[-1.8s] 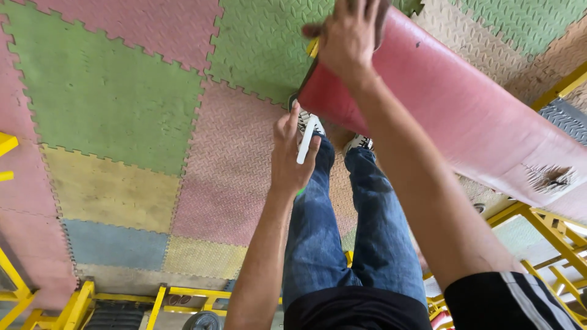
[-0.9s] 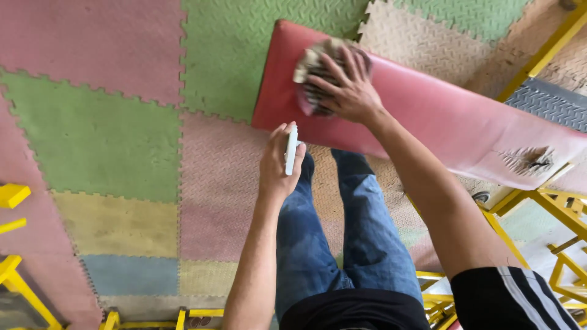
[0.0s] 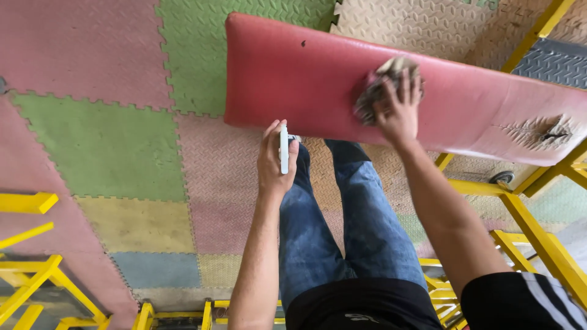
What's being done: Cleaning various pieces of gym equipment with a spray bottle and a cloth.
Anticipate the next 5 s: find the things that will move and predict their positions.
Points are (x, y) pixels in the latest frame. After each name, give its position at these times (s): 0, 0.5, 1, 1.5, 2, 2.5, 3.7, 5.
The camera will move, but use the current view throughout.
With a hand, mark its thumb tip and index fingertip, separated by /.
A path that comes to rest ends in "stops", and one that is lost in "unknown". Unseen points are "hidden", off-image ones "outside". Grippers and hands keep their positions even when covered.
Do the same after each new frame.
green spray bottle with white trigger head: (284, 152) (259, 172) (259, 173) (296, 169) (390, 165) (441, 158) (447, 166) (438, 185)
dirty patterned cleaning cloth: (387, 90) (265, 93) (352, 82) (410, 117) (387, 89) (486, 80) (462, 127) (419, 127)
left hand: (294, 140)/(283, 122) (268, 162)/(259, 144) (270, 164)/(262, 143) (308, 162)/(306, 140) (399, 161)/(402, 142) (452, 152)/(453, 133) (461, 165)/(463, 146) (446, 181)/(462, 154)
right hand: (373, 103)/(379, 78) (259, 126)/(243, 102) (325, 86)/(347, 64) (391, 123)/(398, 103) (373, 109)/(378, 78) (474, 69)/(480, 62) (449, 143)/(450, 124) (402, 135)/(425, 114)

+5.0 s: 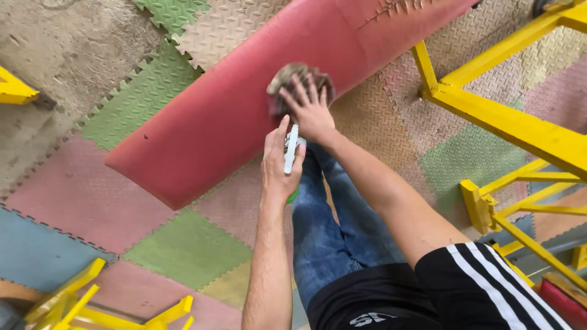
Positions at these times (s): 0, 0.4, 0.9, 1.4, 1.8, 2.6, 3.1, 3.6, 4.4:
green spray bottle with white trigger head: (291, 156) (305, 145) (363, 92) (434, 40) (453, 27) outside (417, 3) (435, 15) (486, 31)
dirty patterned cleaning cloth: (300, 91) (400, 38) (386, 37) outside outside outside outside outside (484, 24)
left hand: (301, 144)/(284, 114) (316, 136)/(302, 106) (372, 84)/(365, 51) (436, 43)/outside (449, 33)/outside (419, 2)/outside (418, 1)/outside (443, 12)/outside (504, 28)/(505, 7)
right hand: (295, 109)/(290, 79) (387, 38)/(417, 20) (377, 58)/(374, 32) (422, 8)/outside outside outside outside (443, 13)/outside (471, 37)/(491, 11)

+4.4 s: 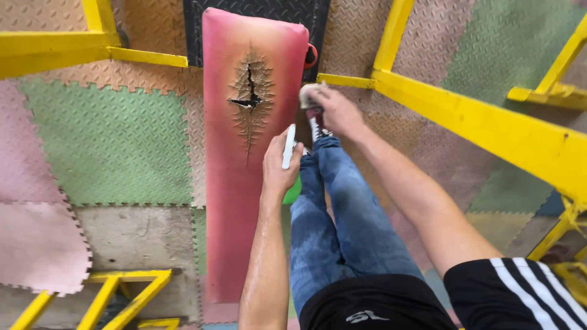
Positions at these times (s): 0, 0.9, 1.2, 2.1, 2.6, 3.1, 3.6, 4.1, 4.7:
green spray bottle with white trigger head: (289, 158) (338, 122) (338, 120) (360, 120) (379, 133) (428, 168) (482, 260) (522, 322) outside
dirty patterned cleaning cloth: (313, 101) (350, 85) (333, 89) (394, 90) (416, 96) (457, 112) (534, 150) outside (571, 226)
left hand: (300, 144)/(291, 127) (343, 121)/(339, 106) (342, 121)/(340, 104) (366, 118)/(364, 102) (384, 133)/(386, 114) (439, 169)/(450, 145) (500, 263)/(522, 231) (559, 327)/(585, 285) outside
right hand: (314, 114)/(308, 91) (347, 91)/(346, 75) (324, 88)/(324, 75) (382, 91)/(384, 79) (404, 96)/(410, 81) (442, 113)/(451, 93) (501, 153)/(520, 129) (560, 197)/outside (536, 229)/(570, 206)

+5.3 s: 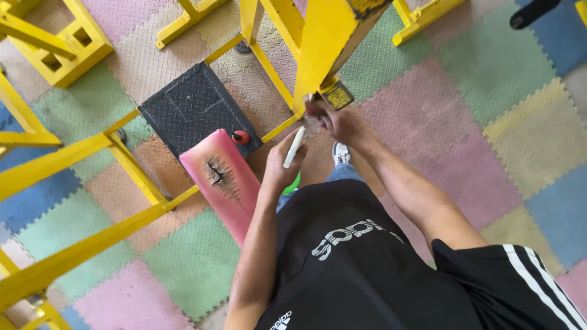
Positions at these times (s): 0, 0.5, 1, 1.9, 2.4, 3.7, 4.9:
green spray bottle with white trigger head: (293, 154) (332, 137) (333, 148) (341, 112) (371, 84) (419, 101) outside
dirty patterned cleaning cloth: (316, 110) (390, 87) (349, 92) (349, 78) (357, 61) (351, 68) outside
left hand: (305, 147)/(301, 128) (341, 129)/(334, 115) (339, 140)/(324, 117) (346, 102)/(339, 82) (374, 81)/(357, 62) (417, 92)/(403, 82) outside
right hand: (321, 115)/(315, 106) (397, 89)/(389, 79) (340, 118)/(325, 110) (356, 46)/(335, 57) (354, 37)/(332, 40) (347, 58)/(337, 59) outside/(279, 2)

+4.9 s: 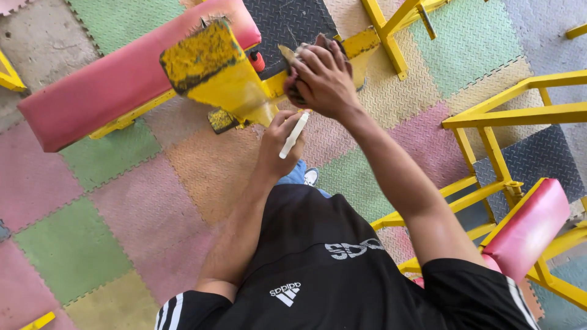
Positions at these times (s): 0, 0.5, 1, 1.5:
green spray bottle with white trigger head: (293, 136) (297, 108) (308, 94) (333, 132)
dirty patterned cleaning cloth: (312, 72) (334, 55) (336, 51) (325, 54)
left hand: (302, 132)/(305, 113) (307, 101)/(312, 86) (318, 87)/(319, 68) (333, 117)/(321, 104)
right hand: (299, 78)/(297, 57) (308, 46)/(327, 61) (333, 57)/(337, 44) (337, 75)/(312, 71)

